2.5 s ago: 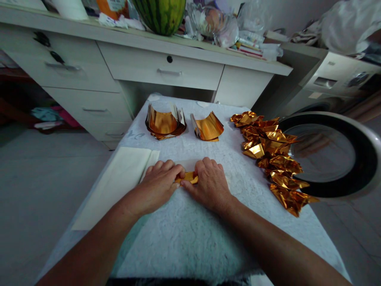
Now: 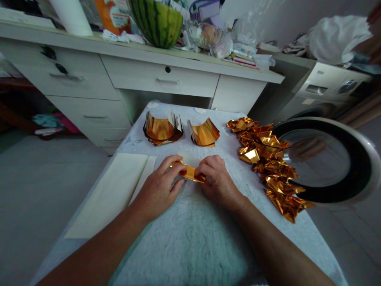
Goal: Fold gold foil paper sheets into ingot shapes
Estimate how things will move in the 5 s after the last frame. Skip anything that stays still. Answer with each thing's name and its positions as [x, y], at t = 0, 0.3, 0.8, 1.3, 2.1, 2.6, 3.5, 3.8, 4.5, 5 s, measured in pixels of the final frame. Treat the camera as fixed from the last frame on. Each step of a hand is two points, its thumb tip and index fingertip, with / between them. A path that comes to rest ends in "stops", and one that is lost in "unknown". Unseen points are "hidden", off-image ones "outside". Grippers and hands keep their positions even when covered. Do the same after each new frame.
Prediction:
gold foil sheet with white backing: [189, 172] [189, 180] [189, 178] [191, 176] [191, 177] stops
left hand: [181, 178]/[187, 171] [184, 184]/[188, 180] [189, 191]/[191, 187] [188, 184]/[188, 189] [189, 182]/[189, 187] [189, 183]/[188, 188] [187, 183]/[192, 184] [186, 184]/[196, 183] stops
right hand: [203, 177]/[196, 178] [198, 184]/[194, 188] [198, 188]/[197, 190] [200, 185]/[199, 186] [199, 183]/[201, 187] [200, 181]/[200, 187] [200, 182]/[200, 185] [200, 182]/[198, 179] [194, 182]/[198, 171] [205, 184]/[200, 166]

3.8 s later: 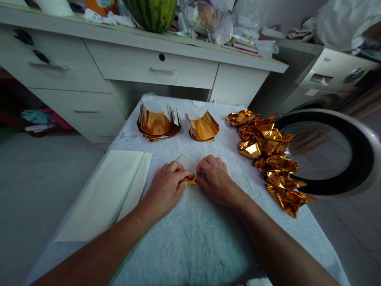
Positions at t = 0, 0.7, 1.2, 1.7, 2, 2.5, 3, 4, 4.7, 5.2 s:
gold foil sheet with white backing: [190, 177] [191, 176] [191, 176] [191, 173] [188, 172] [185, 167] [187, 163] [194, 168] [198, 175] [194, 179]
left hand: [185, 180]/[195, 179] [186, 181]/[194, 179] [183, 182]/[194, 178] [189, 182]/[195, 180] [182, 175]/[179, 155] [178, 166]/[175, 147] [179, 163]/[172, 148] [184, 179]/[191, 180] [188, 188]/[205, 181] [192, 188]/[194, 192]
right hand: [199, 178]/[197, 175] [192, 179]/[197, 167] [205, 180]/[199, 162] [199, 178]/[201, 163] [196, 181]/[201, 163] [197, 176]/[203, 150] [201, 161]/[205, 169] [205, 164]/[208, 161] [204, 170]/[199, 174] [203, 182]/[197, 181]

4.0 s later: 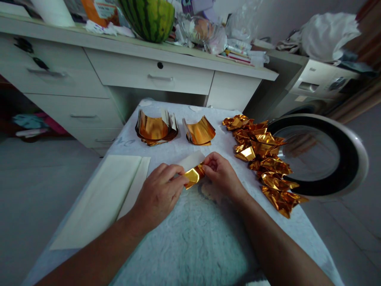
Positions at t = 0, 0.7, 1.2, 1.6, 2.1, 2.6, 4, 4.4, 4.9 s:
gold foil sheet with white backing: [191, 172] [195, 178] [191, 182] [190, 181] [189, 181] [186, 180] [185, 181] stops
left hand: [181, 182]/[188, 183] [185, 192]/[201, 184] [189, 191]/[192, 195] [186, 190]/[188, 193] [186, 188]/[187, 194] [182, 189]/[184, 192] [179, 185]/[180, 191] [178, 185]/[180, 189] [177, 185]/[185, 185]
right hand: [202, 167]/[205, 165] [201, 174]/[196, 177] [200, 185]/[194, 185] [195, 187]/[193, 188] [194, 188]/[193, 190] [194, 189]/[190, 192] [192, 184]/[191, 187] stops

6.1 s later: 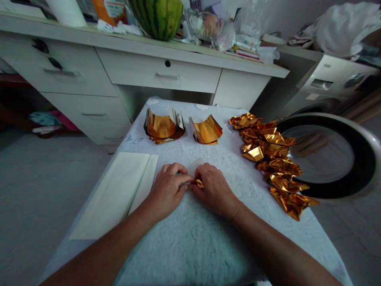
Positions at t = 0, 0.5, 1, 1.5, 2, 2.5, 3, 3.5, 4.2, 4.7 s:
gold foil sheet with white backing: [195, 181] [194, 181] [196, 180] [200, 177] [199, 176] [199, 174] [198, 167] [195, 165] [193, 161] [190, 168]
left hand: [186, 184]/[195, 182] [185, 184]/[196, 182] [184, 185]/[196, 182] [194, 185]/[198, 185] [191, 183]/[193, 172] [190, 183]/[193, 164] [188, 171]/[176, 147] [186, 164]/[184, 169] [191, 172]/[185, 151] [185, 172]/[185, 157]
right hand: [192, 184]/[196, 181] [196, 182]/[192, 172] [206, 184]/[191, 169] [211, 168]/[211, 164] [205, 172]/[207, 163] [206, 171]/[207, 164] [205, 168]/[209, 166] [203, 171]/[207, 169] [199, 170]/[208, 161] [213, 183]/[200, 159]

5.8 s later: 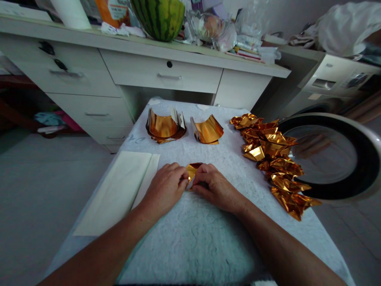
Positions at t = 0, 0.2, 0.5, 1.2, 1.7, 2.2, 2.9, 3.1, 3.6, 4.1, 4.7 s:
left hand: [184, 180]/[187, 183] [184, 183]/[188, 185] [183, 183]/[188, 186] [186, 184]/[187, 185] [185, 182]/[187, 185] [187, 186]/[187, 184] [184, 186]/[186, 185] [184, 186]/[186, 186] [184, 186]/[189, 186] [188, 182]/[188, 185] [190, 178]/[190, 166]
right hand: [193, 187]/[192, 190] [193, 186]/[193, 187] [193, 182]/[194, 186] [194, 182]/[193, 184] [194, 182]/[194, 181] [194, 183]/[192, 184] [198, 185]/[196, 169] [202, 184]/[199, 166] [210, 167]/[201, 158] [200, 170]/[200, 168] [206, 168]/[210, 166]

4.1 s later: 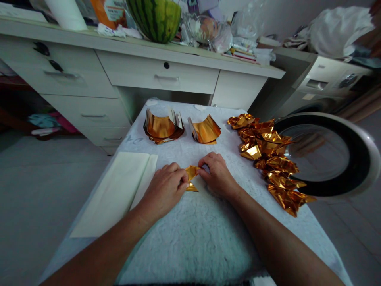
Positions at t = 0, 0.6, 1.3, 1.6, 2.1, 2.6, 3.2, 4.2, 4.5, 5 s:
left hand: [187, 182]/[187, 185] [189, 177]/[188, 166] [180, 172]/[189, 168] [184, 175]/[190, 170] [185, 180]/[194, 182] [193, 195]/[194, 187] [192, 189]/[194, 185] [193, 184]/[193, 188] stops
right hand: [198, 170]/[198, 168] [204, 167]/[208, 166] [202, 177]/[201, 178] [205, 178]/[200, 179] [203, 194]/[200, 185] [201, 192]/[196, 185] [210, 189]/[199, 186] [204, 182]/[203, 184] [202, 181]/[202, 182] [202, 182]/[200, 179]

